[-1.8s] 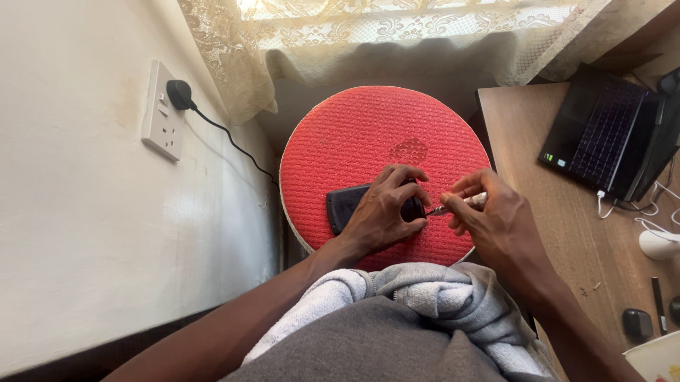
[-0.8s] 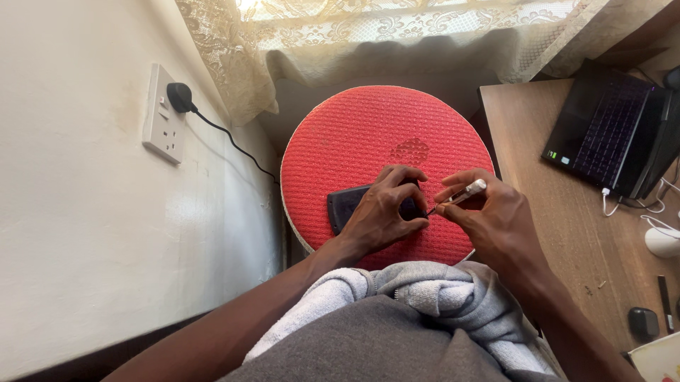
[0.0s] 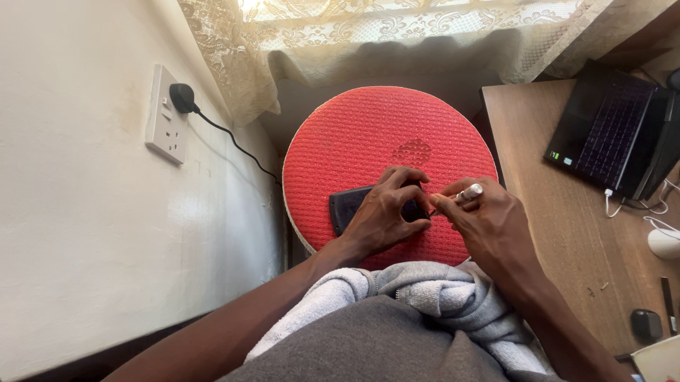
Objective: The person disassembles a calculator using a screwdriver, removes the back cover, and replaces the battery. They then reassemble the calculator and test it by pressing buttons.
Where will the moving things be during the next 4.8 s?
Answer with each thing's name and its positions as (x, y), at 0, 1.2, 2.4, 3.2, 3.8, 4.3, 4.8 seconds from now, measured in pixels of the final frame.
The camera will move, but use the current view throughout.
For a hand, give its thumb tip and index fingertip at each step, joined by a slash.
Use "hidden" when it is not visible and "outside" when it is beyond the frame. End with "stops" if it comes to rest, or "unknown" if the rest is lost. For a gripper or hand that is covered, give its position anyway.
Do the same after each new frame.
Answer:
left hand: (428, 226)/(423, 212) (428, 227)/(424, 211) (427, 226)/(425, 211) (428, 223)/(423, 213) (428, 224)/(430, 197) (426, 225)/(426, 211) (426, 224)/(424, 213)
right hand: (437, 202)/(450, 200) (438, 208)/(446, 206) (444, 216)/(443, 211) (443, 211)/(440, 209) (442, 209)/(441, 202) (450, 206)/(452, 201) (453, 208)/(454, 203)

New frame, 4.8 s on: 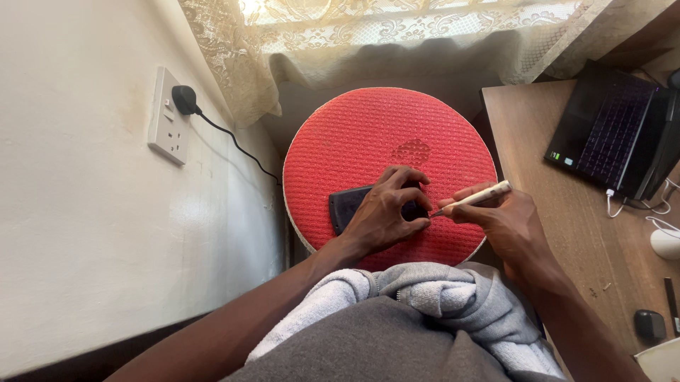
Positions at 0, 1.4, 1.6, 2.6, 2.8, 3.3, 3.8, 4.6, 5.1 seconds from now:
black scientific calculator: (375, 209) (360, 198) stops
silver precision screwdriver: (473, 198) (484, 199) (487, 201) (521, 233) (538, 238) (613, 279) (615, 278) (589, 278) (588, 281)
left hand: (426, 224)/(424, 213) (417, 180)/(417, 175) (421, 181)/(419, 177) (454, 194)/(457, 199) (475, 199)/(478, 206) (524, 226)/(524, 230) (557, 248)/(562, 254) (558, 257)/(559, 265) (570, 263)/(571, 267)
right hand: (454, 209)/(455, 203) (465, 201)/(468, 197) (470, 199)/(463, 199) (515, 222)/(507, 213) (528, 226)/(520, 217) (609, 261)/(596, 245) (589, 264)/(584, 258) (580, 268)/(576, 269) (583, 271)/(582, 275)

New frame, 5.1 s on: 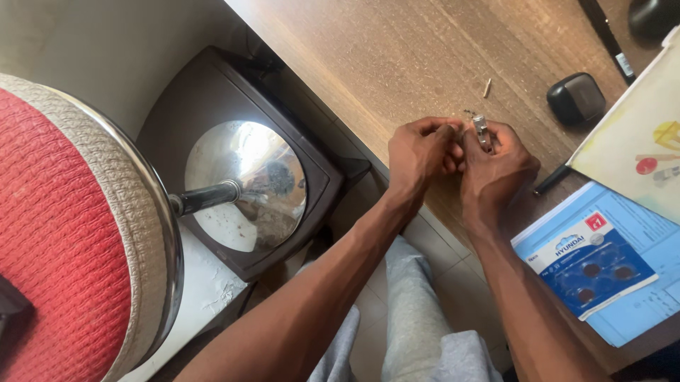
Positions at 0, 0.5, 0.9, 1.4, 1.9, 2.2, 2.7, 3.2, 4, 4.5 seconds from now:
silver precision screwdriver: (482, 135) (486, 147) (491, 146) (504, 152) (507, 161) (503, 163) (501, 167) stops
left hand: (452, 127)/(461, 127) (461, 135)/(468, 135) (463, 134)/(470, 133) (466, 143)/(474, 147) (463, 149)/(469, 153) (459, 150)/(466, 154) (456, 154)/(458, 160) (462, 145)/(453, 154) stops
right hand: (469, 128)/(474, 131) (474, 133)/(477, 136) (477, 135)/(481, 139) (490, 144)/(485, 147) (488, 154)/(481, 157) (485, 154)/(478, 160) (482, 158)/(476, 163) stops

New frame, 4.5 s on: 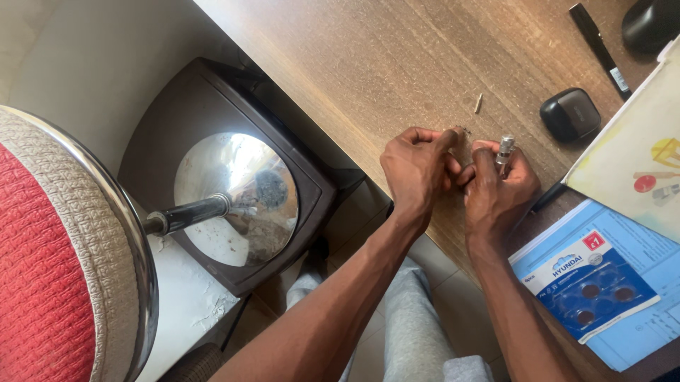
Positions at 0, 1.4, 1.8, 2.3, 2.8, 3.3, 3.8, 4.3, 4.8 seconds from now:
silver precision screwdriver: (505, 154) (491, 156) (491, 158) (493, 157) (498, 163) (497, 166) (503, 168) (493, 155) (493, 155)
left hand: (453, 132)/(446, 143) (443, 137)/(441, 137) (443, 134)/(440, 136) (443, 136)/(441, 137) (442, 131)/(456, 142) (447, 138)/(451, 134) (448, 129)/(455, 127) (443, 132)/(447, 127) (450, 137)/(452, 133)
right hand: (479, 144)/(475, 148) (476, 142)/(479, 137) (474, 140)/(475, 138) (478, 142)/(480, 139) (484, 146)/(482, 142) (487, 149)/(486, 144) (492, 150)/(490, 150) (467, 149)/(461, 153) (461, 149)/(460, 141)

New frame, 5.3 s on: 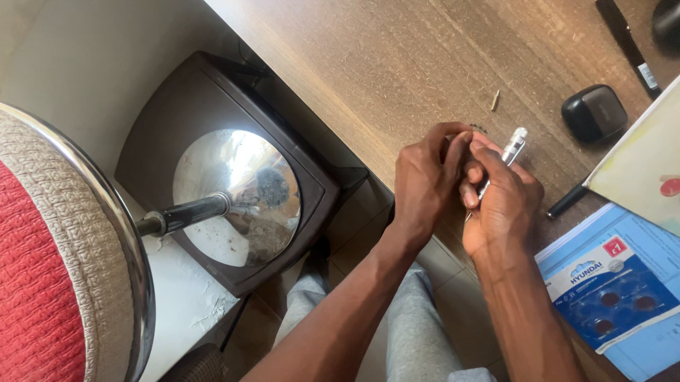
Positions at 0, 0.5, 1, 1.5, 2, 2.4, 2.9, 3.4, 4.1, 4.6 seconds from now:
silver precision screwdriver: (498, 171) (505, 176) (505, 170) (505, 173) (509, 171) (513, 174) (503, 209) (415, 238) (452, 231) (466, 310)
left hand: (465, 134)/(464, 126) (477, 145)/(475, 133) (475, 142)/(470, 128) (468, 137)/(461, 131) (468, 136)/(458, 129) (471, 137)/(463, 131) (448, 182)/(442, 173) (392, 239)/(392, 218) (247, 334)/(257, 290) outside
right hand: (478, 147)/(473, 136) (489, 146)/(483, 142) (482, 147)/(477, 138) (481, 150)/(476, 140) (485, 150)/(479, 137) (489, 153)/(483, 141) (496, 174)/(479, 190) (414, 200)/(439, 202) (453, 211)/(497, 201) (442, 286)/(475, 272)

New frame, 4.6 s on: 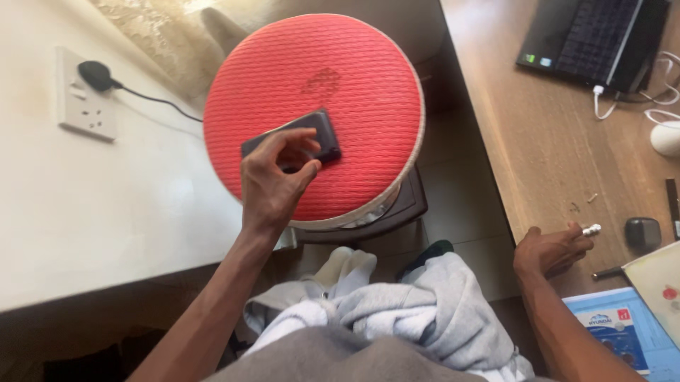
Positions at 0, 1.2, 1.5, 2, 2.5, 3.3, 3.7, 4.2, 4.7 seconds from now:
black scientific calculator: (295, 145) (295, 160) (284, 167) (261, 148) (241, 141) (231, 116) (211, 110) (175, 100) (211, 113)
silver precision screwdriver: (574, 236) (302, 220) stops
left hand: (318, 165)/(312, 134) (279, 163)/(306, 181) (254, 160)/(291, 187) (192, 164)/(258, 180) (174, 183)/(241, 138) (172, 165)/(221, 110) (115, 132)/(176, 87) (88, 111)/(101, 79) (123, 91)/(150, 73)
right hand: (539, 233)/(573, 225) (300, 139)/(293, 141) (286, 136)/(281, 147) (248, 109)/(277, 111) (214, 118)/(248, 103) (197, 142)/(221, 34) (182, 147)/(191, 15) (166, 152)/outside (185, 151)/(196, 37)

